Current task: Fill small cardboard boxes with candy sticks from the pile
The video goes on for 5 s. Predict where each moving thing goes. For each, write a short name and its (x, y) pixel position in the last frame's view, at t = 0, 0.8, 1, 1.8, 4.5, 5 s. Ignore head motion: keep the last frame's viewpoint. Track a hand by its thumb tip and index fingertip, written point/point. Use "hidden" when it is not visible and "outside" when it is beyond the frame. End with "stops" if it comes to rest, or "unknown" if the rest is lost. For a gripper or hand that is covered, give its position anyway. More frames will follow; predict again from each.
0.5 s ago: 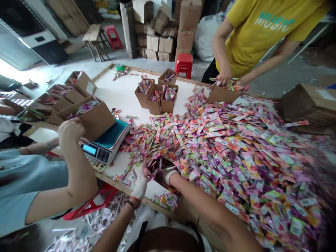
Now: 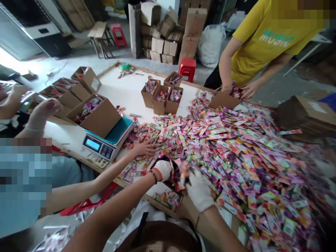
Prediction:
small brown cardboard box: (171, 179) (173, 172) (174, 171) (170, 180) (141, 172) (141, 172)
small brown cardboard box: (205, 223) (205, 223) (205, 223) (205, 223) (216, 220) (227, 227)
left hand: (173, 175)/(171, 174) (163, 165)/(163, 149) (158, 166)/(160, 157) (155, 168)/(155, 164) unknown
right hand: (189, 183)/(187, 176) (179, 154)/(180, 137) (177, 143)/(174, 141) (168, 179)/(161, 175) outside/(260, 242) (274, 251)/(263, 231)

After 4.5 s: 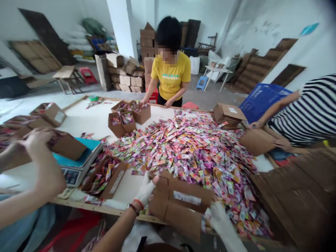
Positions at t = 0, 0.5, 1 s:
right hand: (209, 213)/(206, 201) (208, 199)/(206, 192) (199, 193)/(198, 191)

